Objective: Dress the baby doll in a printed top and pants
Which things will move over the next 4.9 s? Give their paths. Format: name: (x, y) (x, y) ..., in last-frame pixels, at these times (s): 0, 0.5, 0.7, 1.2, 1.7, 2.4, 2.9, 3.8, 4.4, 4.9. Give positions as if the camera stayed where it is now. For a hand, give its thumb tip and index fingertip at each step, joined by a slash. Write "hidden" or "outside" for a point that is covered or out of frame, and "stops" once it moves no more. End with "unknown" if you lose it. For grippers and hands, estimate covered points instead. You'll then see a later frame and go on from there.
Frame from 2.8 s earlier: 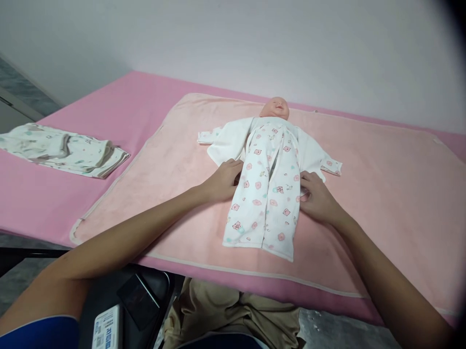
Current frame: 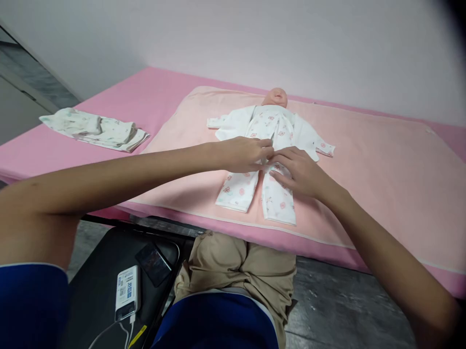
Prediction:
white printed baby pants: (268, 167) (265, 154) (264, 151) (262, 141) (256, 147) (258, 144) (260, 144) (262, 146) (262, 145) (260, 156)
left hand: (266, 176)/(268, 168) (257, 173)/(257, 168) (256, 171)/(256, 169) (262, 160)/(268, 147) (265, 112)/(264, 113) (254, 135)/(260, 116) (259, 133)/(261, 116) (261, 129)/(262, 114) (257, 124)/(256, 115) (226, 137)/(219, 139)
right hand: (275, 173)/(271, 171) (269, 175)/(269, 172) (269, 175)/(271, 172) (271, 170)/(265, 158) (286, 122)/(284, 118) (282, 142)/(290, 128) (283, 135)/(291, 126) (281, 134)/(289, 123) (287, 134)/(291, 125) (310, 159)/(320, 165)

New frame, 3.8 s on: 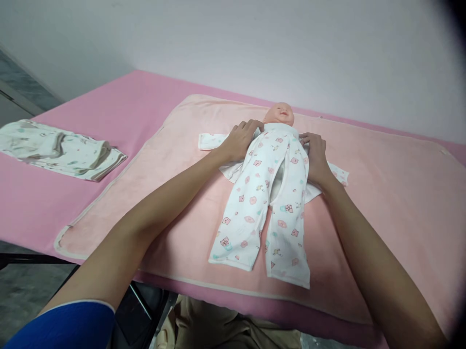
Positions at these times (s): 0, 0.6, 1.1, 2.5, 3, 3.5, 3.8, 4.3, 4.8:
white printed baby pants: (270, 192) (272, 196) (269, 216) stops
white printed baby top: (234, 170) (234, 170) (249, 152) (281, 160) (275, 164) (273, 167) stops
left hand: (264, 152)/(265, 133) (260, 147)/(259, 135) (221, 159)/(214, 161) (250, 172)/(240, 169) (284, 146)/(267, 145) (272, 159)/(269, 159) (274, 158)/(272, 158) (273, 156)/(272, 158) (281, 158)/(269, 155)
right hand: (288, 158)/(297, 145) (296, 160)/(300, 149) (320, 188)/(333, 196) (310, 181)/(317, 191) (285, 154)/(299, 159) (283, 156)/(282, 157) (281, 161)/(286, 156) (276, 160)/(287, 156) (274, 162)/(287, 157)

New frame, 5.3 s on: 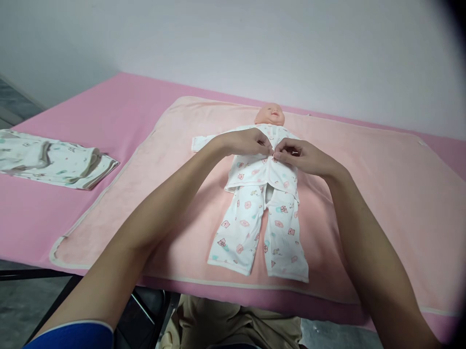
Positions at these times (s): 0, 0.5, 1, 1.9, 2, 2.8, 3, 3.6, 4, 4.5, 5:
left hand: (271, 159)/(262, 157) (273, 141)/(258, 137) (274, 140)/(265, 140) (279, 139)/(261, 140) (276, 140)/(260, 139) (276, 140)/(267, 143) (274, 138)/(268, 138) (269, 127)/(269, 125) (276, 123)/(274, 126) (278, 123)/(273, 127) (274, 131)/(269, 126)
right hand: (274, 157)/(278, 160) (282, 144)/(278, 138) (277, 140)/(280, 135) (274, 143)/(278, 140) (273, 143)/(279, 140) (275, 131)/(280, 140) (275, 132)/(278, 140) (276, 128)/(280, 127) (273, 123)/(276, 124) (271, 125)/(279, 124) (271, 134)/(276, 126)

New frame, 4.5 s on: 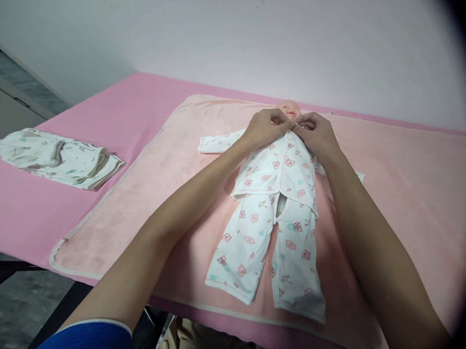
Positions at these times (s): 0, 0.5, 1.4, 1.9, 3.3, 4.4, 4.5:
white printed baby top: (281, 165) (280, 165) (279, 165) (279, 166) (278, 172) stops
left hand: (295, 122)/(288, 128) (290, 132)/(283, 127) (285, 127)/(280, 129) (286, 126)/(281, 128) (287, 147)/(269, 151) (286, 159)/(276, 157) (287, 153)/(278, 153)
right hand: (286, 125)/(296, 124) (286, 136)/(292, 126) (285, 135)/(291, 126) (287, 134)/(295, 125) (289, 147)/(294, 158) (287, 156)/(296, 152) (292, 138)/(296, 147)

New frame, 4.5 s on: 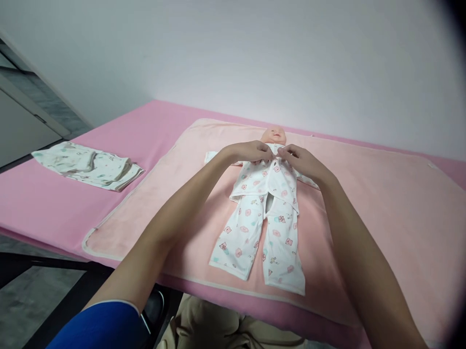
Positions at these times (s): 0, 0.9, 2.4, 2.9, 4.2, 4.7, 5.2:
white printed baby pants: (262, 225) (262, 225) (262, 225) (262, 225) (262, 225) (262, 225) (264, 215)
white printed baby top: (269, 176) (267, 174) (268, 173) (268, 173) (263, 164) (239, 169) (236, 179)
left hand: (273, 163)/(267, 162) (271, 157)/(261, 157) (272, 147)/(263, 148) (274, 146)/(263, 149) (240, 155)/(237, 165) (209, 169)/(204, 173) (265, 159)/(259, 154)
right hand: (276, 152)/(281, 159) (275, 155)/(277, 157) (273, 147)/(277, 150) (277, 146)/(280, 148) (308, 177)/(316, 191) (332, 197)/(339, 198) (282, 167)/(292, 161)

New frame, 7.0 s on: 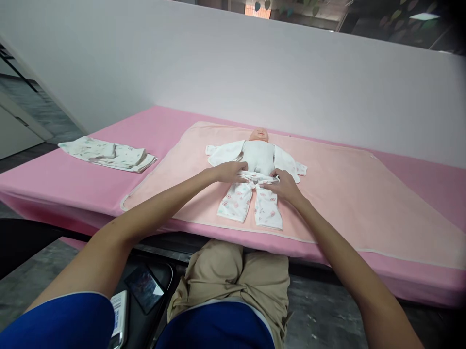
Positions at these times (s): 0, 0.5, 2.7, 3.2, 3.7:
white printed baby pants: (254, 196) (255, 198) (300, 139) (308, 146) (301, 165)
left hand: (249, 184)/(243, 174) (246, 204)/(245, 182) (274, 65)/(285, 54) (306, 68)/(281, 65) unknown
right hand: (259, 184)/(272, 180) (262, 199)/(273, 188) unknown

